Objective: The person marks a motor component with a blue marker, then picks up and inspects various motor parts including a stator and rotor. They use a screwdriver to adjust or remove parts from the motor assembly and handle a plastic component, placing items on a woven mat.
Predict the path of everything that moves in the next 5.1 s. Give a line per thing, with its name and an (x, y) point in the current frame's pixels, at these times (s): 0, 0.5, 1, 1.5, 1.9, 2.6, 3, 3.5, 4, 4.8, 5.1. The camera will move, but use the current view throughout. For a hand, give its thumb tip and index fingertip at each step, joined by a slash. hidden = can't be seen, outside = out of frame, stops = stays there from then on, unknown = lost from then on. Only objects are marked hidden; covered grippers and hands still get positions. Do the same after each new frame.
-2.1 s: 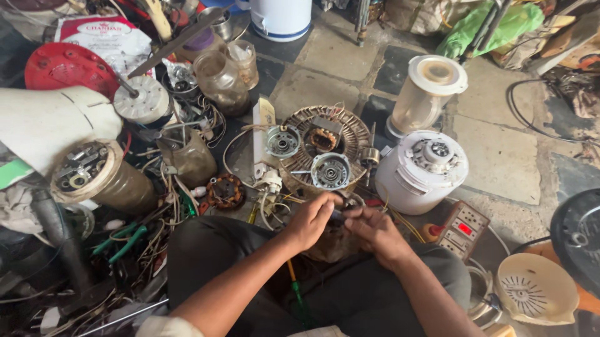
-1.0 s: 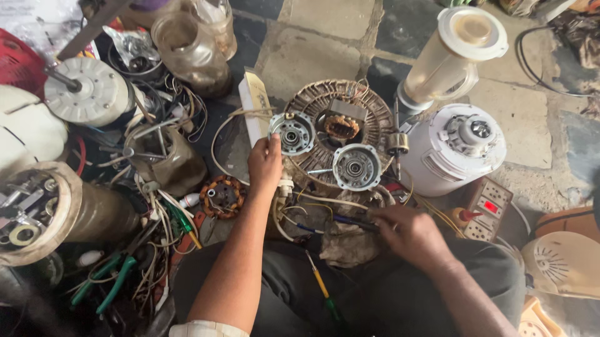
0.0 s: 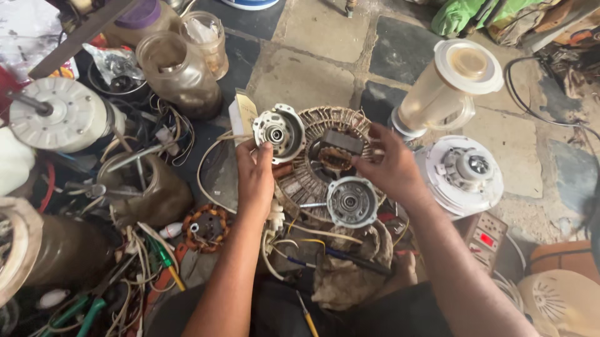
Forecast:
metal motor end cover with blue markings: (278, 134) (285, 146) (282, 145) (282, 147) (287, 152) (295, 155) (329, 142) (368, 152) (343, 159) stops
square stator with copper windings: (339, 151) (342, 150) (345, 149) (352, 143) (340, 156) (230, 138) (256, 150) (296, 164) (307, 159) (312, 162) (316, 172)
left hand: (266, 143)/(264, 139) (269, 143)/(270, 151) (267, 141)/(262, 142) (274, 145)/(261, 132) (276, 145)/(259, 125) (225, 139)/(204, 121) (237, 142)/(239, 127) (290, 158)/(291, 133) (327, 184)/(301, 127) (329, 186)/(308, 130) (341, 196)/(326, 145)
right hand: (357, 160)/(374, 122) (340, 165)/(354, 133) (341, 163)/(358, 134) (346, 158)/(367, 127) (331, 175)/(355, 142) (317, 139)/(332, 122) (343, 128)/(351, 118) (400, 145)/(369, 121) (347, 173)/(340, 135) (349, 184)/(345, 136) (351, 184)/(347, 137)

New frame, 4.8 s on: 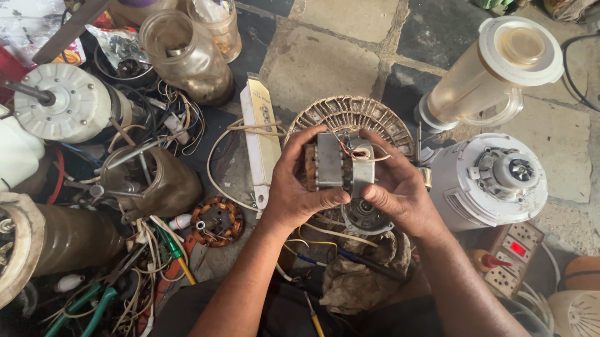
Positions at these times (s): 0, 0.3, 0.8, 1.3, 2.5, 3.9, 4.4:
left hand: (346, 199)/(324, 128) (358, 207)/(345, 146) (353, 200)/(358, 162) (357, 198)/(347, 162) (349, 214)/(328, 134) (340, 187)/(338, 130) (326, 162)/(329, 133)
right hand: (368, 195)/(367, 134) (370, 195)/(370, 135) (369, 196)/(371, 137) (362, 196)/(365, 135) (363, 205)/(367, 136) (372, 194)/(368, 138) (367, 169)/(357, 144)

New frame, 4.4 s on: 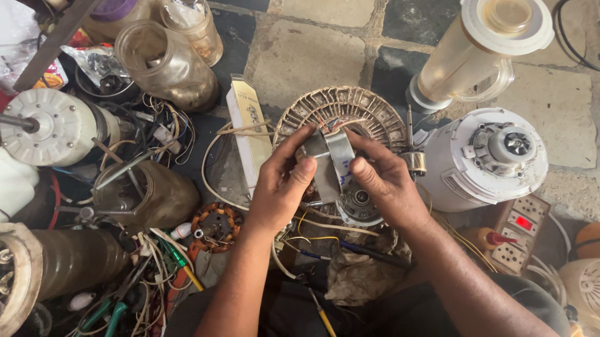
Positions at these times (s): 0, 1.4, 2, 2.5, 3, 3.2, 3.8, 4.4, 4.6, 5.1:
metal motor end cover with blue markings: (341, 159) (324, 156) (302, 162) (314, 153) (331, 170) (339, 169) (348, 170) (344, 164) (338, 162) (347, 163)
square stator with copper windings: (318, 164) (326, 157) (303, 162) (290, 156) (299, 165) (305, 166) (319, 169) (316, 162) (316, 169) (320, 181)
left hand: (311, 161)/(313, 130) (276, 146)/(311, 136) (258, 146)/(292, 140) (249, 142)/(298, 137) (268, 143)/(314, 139) (269, 144)/(315, 141) (308, 168)/(304, 131) (315, 172)/(299, 133) (335, 187)/(297, 134) (269, 158)/(279, 132)
right hand: (355, 164)/(344, 138) (361, 167)/(331, 140) (333, 182)/(335, 156) (336, 187)/(329, 155) (325, 221)/(341, 131) (326, 214)/(335, 135) (341, 199)/(338, 135) (336, 200)/(341, 130) (360, 193)/(332, 141) (334, 201)/(345, 142)

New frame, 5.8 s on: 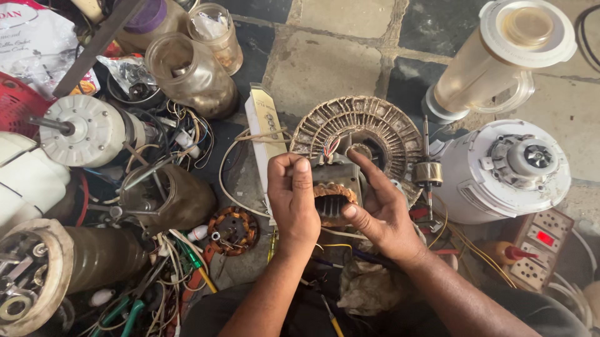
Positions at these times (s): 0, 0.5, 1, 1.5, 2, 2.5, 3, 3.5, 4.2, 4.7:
metal motor end cover with blue markings: (334, 161) (350, 168) (339, 166) (339, 147) (343, 175) (290, 162) (282, 163) (308, 175) (327, 186) (322, 184)
square stator with copper windings: (334, 192) (352, 176) (370, 178) (348, 180) (346, 179) (310, 165) (303, 166) (325, 182) (333, 185) (326, 185)
metal motor end cover with bolt: (364, 218) (364, 218) (364, 218) (364, 218) (364, 218) (364, 218) (392, 203) (388, 156) (381, 158) (381, 158)
left hand: (301, 163)/(307, 162) (295, 155)/(326, 147) (344, 196)/(333, 147) (319, 183)/(322, 145) (323, 169)/(328, 148) (292, 161)/(285, 141) (287, 160)/(277, 149) (319, 172)/(303, 157) (325, 173)/(315, 160) (295, 164)/(292, 156)
right hand: (344, 211)/(354, 152) (377, 176)/(368, 144) (401, 170)/(367, 151) (371, 180)/(362, 144) (373, 168)/(359, 151) (374, 177)/(379, 151) (398, 186)/(393, 171) (410, 150)/(411, 130) (448, 203)/(444, 198) (413, 209)/(423, 212)

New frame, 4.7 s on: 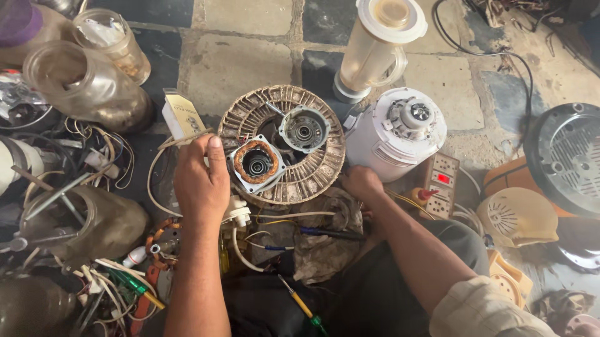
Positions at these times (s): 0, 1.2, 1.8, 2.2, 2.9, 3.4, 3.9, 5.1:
rotor with steel shaft: hidden (348, 235) (343, 258) (357, 245) (187, 189) (202, 183) (191, 170) (212, 184)
left hand: (217, 142)/(213, 138) (358, 261)/(347, 211) (354, 270)/(330, 239) (357, 269)/(347, 223) (149, 176)/(165, 170) (173, 166)/(189, 164) (165, 151)/(174, 146) (221, 180)/(204, 171)
right hand: (340, 177)/(349, 179) (370, 250)/(365, 272) (374, 283)/(367, 274) (378, 261)/(376, 281) (324, 205)/(319, 196) (316, 228)/(319, 209) (447, 221)/(453, 214) (420, 194)/(422, 187)

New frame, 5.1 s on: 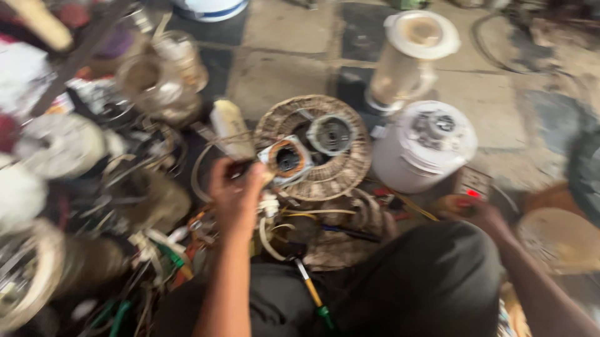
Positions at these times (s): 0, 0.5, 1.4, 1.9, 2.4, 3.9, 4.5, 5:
rotor with steel shaft: (249, 172) (256, 180) (255, 185) (255, 185) (252, 185) (277, 188) (325, 216) (333, 109)
small oil bottle with red nozzle: (453, 204) (439, 166) (299, 176) (298, 176) (327, 180) (410, 200) (410, 200) hidden
left hand: (258, 169)/(244, 161) (258, 166)/(255, 172) (248, 166)/(254, 169) (249, 166)/(255, 172) (246, 165)/(254, 167) (283, 186)/(283, 164) (326, 238)/(298, 167) (299, 192)/(253, 147)
right hand: (452, 206)/(454, 200) (425, 188)/(439, 156) (312, 172)/(296, 159) (312, 172)/(295, 159) (333, 191)/(326, 162) (462, 182)/(462, 167) (343, 216)/(335, 205) (343, 107)/(338, 89)

